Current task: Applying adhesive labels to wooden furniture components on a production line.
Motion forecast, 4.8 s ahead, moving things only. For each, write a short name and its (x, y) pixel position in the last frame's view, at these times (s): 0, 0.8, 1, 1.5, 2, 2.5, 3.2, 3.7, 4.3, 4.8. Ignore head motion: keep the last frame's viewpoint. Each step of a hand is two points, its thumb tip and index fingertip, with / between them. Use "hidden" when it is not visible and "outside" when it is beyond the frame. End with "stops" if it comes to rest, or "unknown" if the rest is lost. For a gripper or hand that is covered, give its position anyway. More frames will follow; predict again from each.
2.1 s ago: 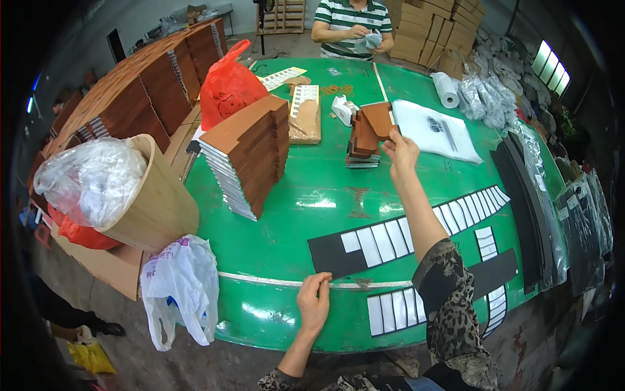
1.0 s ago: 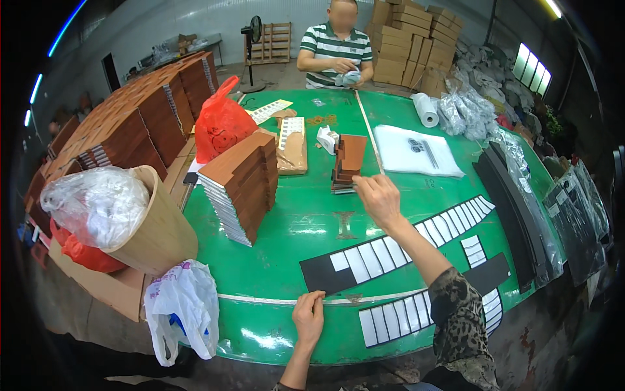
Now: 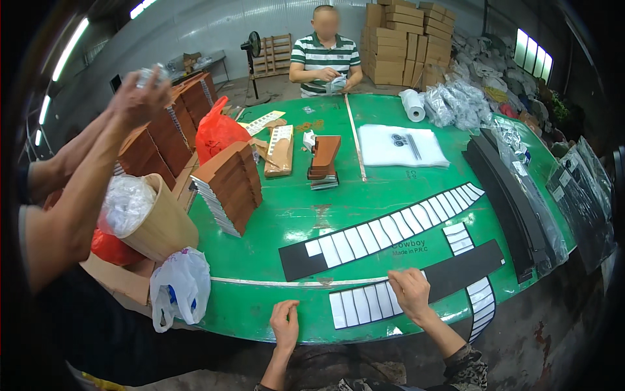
right hand: (391, 281)/(391, 273) (398, 290)/(400, 286) (399, 292)/(399, 288) (396, 296)/(396, 292) (389, 303)/(390, 298) (389, 318)/(390, 313) (383, 319)/(381, 312) (386, 315)/(386, 309) (387, 305)/(387, 298) (380, 292)/(379, 289)

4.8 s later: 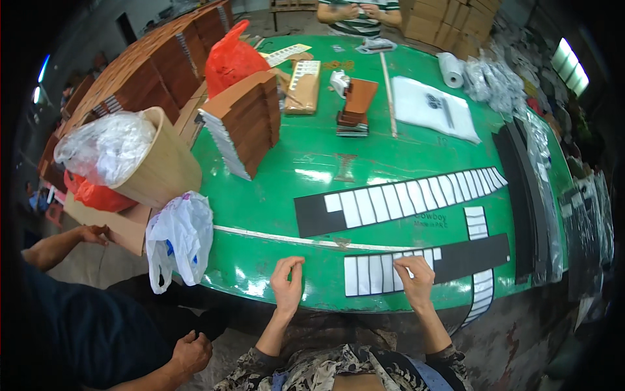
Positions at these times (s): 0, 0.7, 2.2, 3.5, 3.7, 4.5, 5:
brown wooden furniture leg: (236, 93) (251, 85) (301, 276) (298, 274) (298, 274) (298, 274) (308, 274)
small black adhesive pad: hidden hidden hidden (439, 273) (430, 284) (355, 299) (352, 296)
left hand: (299, 265)/(302, 261) (242, 106)/(234, 82) (283, 265)/(280, 244) (423, 277)/(432, 267) (421, 290)/(425, 283) (349, 303)/(348, 300) (283, 266)/(273, 249)
right hand: (398, 265)/(399, 263) (406, 271)/(400, 285) (340, 290)/(340, 283) (437, 283)/(447, 272) (427, 291)/(433, 281) (365, 301)/(363, 295) (352, 306)/(350, 296)

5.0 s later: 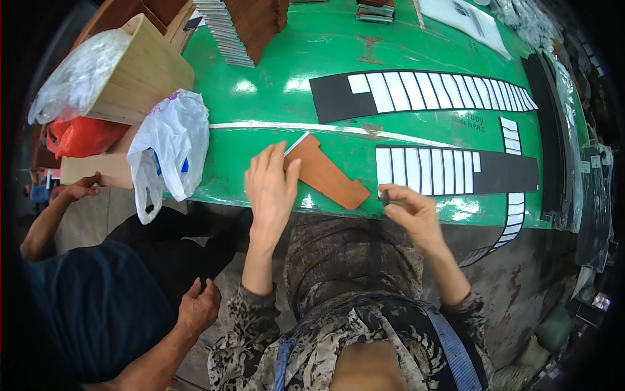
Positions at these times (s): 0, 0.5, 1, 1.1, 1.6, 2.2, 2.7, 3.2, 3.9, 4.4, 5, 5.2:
brown wooden furniture leg: (326, 173) (324, 181) (313, 181) (313, 181) (313, 183) (313, 183) (312, 184) (316, 184) (312, 182) (316, 185) stops
small black adhesive pad: (385, 197) (374, 191) (301, 180) (297, 181) (294, 183) (294, 182) (293, 182) (285, 179) (275, 176) (278, 180) (284, 173) (281, 179)
small black adhesive pad: hidden hidden hidden hidden hidden hidden hidden hidden (372, 102) (367, 102) (405, 120) (388, 160)
left hand: (295, 161)/(282, 141) (286, 188)/(283, 168) (296, 188)/(287, 169) (297, 189)/(287, 169) (299, 188)/(288, 169) (298, 189)/(288, 169) (298, 187)/(287, 170) (285, 185)/(279, 170) (275, 185)/(264, 163) (283, 189)/(268, 165) (285, 184)/(274, 158) (321, 193)/(323, 177)
right hand: (385, 210)/(381, 197) (369, 206)/(368, 185) (310, 191)/(302, 173) (309, 191)/(299, 174) (307, 190)/(296, 175) (307, 191)/(296, 175) (306, 189)/(291, 175) (303, 196)/(283, 176) (367, 111)/(365, 94) (366, 116)/(368, 97) (399, 125)/(409, 115) (386, 165)/(392, 150)

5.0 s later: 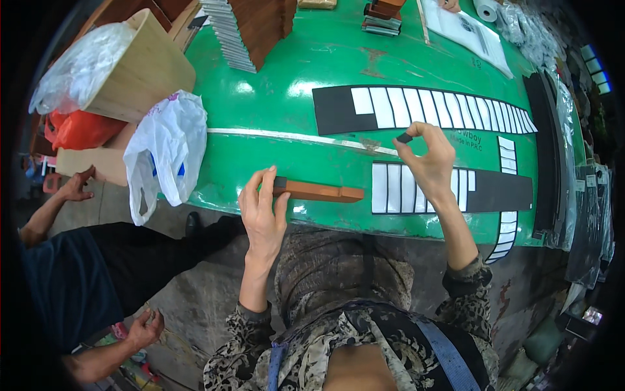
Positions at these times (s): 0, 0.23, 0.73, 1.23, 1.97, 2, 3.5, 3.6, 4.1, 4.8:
brown wooden furniture leg: (317, 192) (313, 193) (315, 200) (312, 201) (312, 201) (312, 201) (306, 190) (305, 191) (352, 136) outside
small black adhesive pad: (280, 184) (277, 190) (283, 197) (287, 200) (285, 201) (285, 201) (272, 184) (269, 186) hidden hidden
small black adhesive pad: (404, 138) (385, 177) (366, 202) (361, 202) (358, 204) (359, 204) (347, 195) (341, 197) (408, 141) hidden
left hand: (281, 195)/(271, 169) (316, 206)/(319, 190) (335, 212)/(340, 200) (341, 212)/(343, 201) (339, 213)/(342, 202) (339, 213)/(342, 202) (269, 200)/(257, 181) (277, 197)/(266, 173) (311, 108)/(317, 100) (294, 120)/(298, 110)
right hand: (398, 142)/(408, 134) (383, 182)/(390, 168) (364, 214)/(366, 194) (360, 215)/(360, 194) (360, 215)/(358, 193) (359, 216)/(357, 192) (351, 211)/(343, 193) (347, 209)/(347, 187) (397, 156)/(389, 141) (398, 4)/outside

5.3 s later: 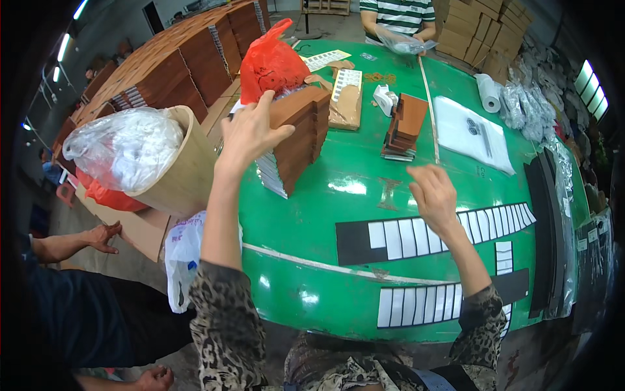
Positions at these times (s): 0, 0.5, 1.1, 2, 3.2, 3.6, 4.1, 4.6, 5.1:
brown wooden furniture leg: (291, 105) (363, 200) (349, 316) (360, 325) (345, 321) (347, 321) (347, 322) (346, 322) (369, 323)
small black adhesive pad: hidden hidden hidden (471, 298) (352, 324) (348, 322) (346, 323) (346, 323) hidden
left hand: (280, 125)/(267, 92) (329, 234)/(329, 197) (311, 310)/(311, 295) (326, 321)/(332, 310) (342, 325)/(339, 312) (345, 325)/(342, 312) (344, 325)/(342, 313) (343, 324)/(342, 314) (335, 323)/(349, 317)
right hand: (412, 184)/(412, 169) (438, 288)/(452, 267) (385, 326)/(391, 310) (462, 306)/(476, 294) (352, 332)/(353, 319) (351, 330)/(351, 319) (351, 330)/(349, 319) (350, 331)/(348, 319) (400, 327)/(406, 315)

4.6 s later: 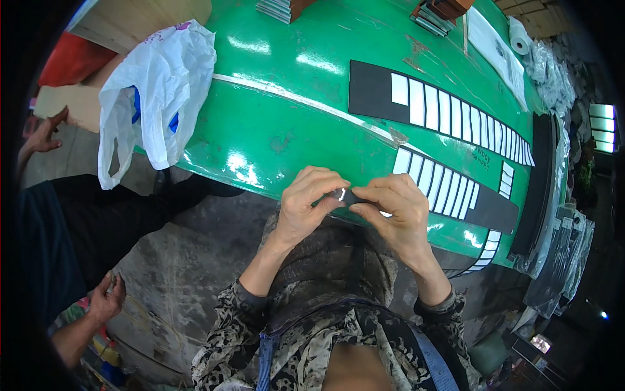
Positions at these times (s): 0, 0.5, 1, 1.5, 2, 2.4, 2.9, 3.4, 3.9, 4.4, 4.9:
brown wooden furniture leg: (348, 196) (377, 203) (359, 198) (368, 205) (373, 201) (375, 194) (371, 194) (359, 200) (359, 200) (358, 201) (361, 189)
small black adhesive pad: (352, 197) hidden hidden hidden hidden (340, 175) (335, 175) (328, 191) (330, 194) (329, 194) (328, 169)
small black adhesive pad: hidden hidden hidden (389, 112) (393, 114) (420, 104) (420, 208) (407, 215) (406, 214) (404, 214) (397, 198)
left hand: (342, 200)/(345, 183) (330, 198)/(353, 190) (311, 189)/(332, 181) (321, 197)/(345, 193) (327, 192)/(349, 184) (331, 187)/(357, 172) (362, 210)/(380, 196) (372, 220)/(387, 206) (367, 219)/(390, 207) (368, 219)/(389, 207) (365, 208)/(388, 191)
right hand: (355, 211)/(358, 190) (411, 217)/(423, 200) (445, 195)/(446, 185) (387, 126)/(389, 106) (387, 123)/(397, 107) (405, 111)/(422, 103) (414, 219)/(423, 202) (402, 222)/(411, 208) (401, 223)/(410, 208) (399, 224)/(409, 207) (402, 218)/(417, 198)

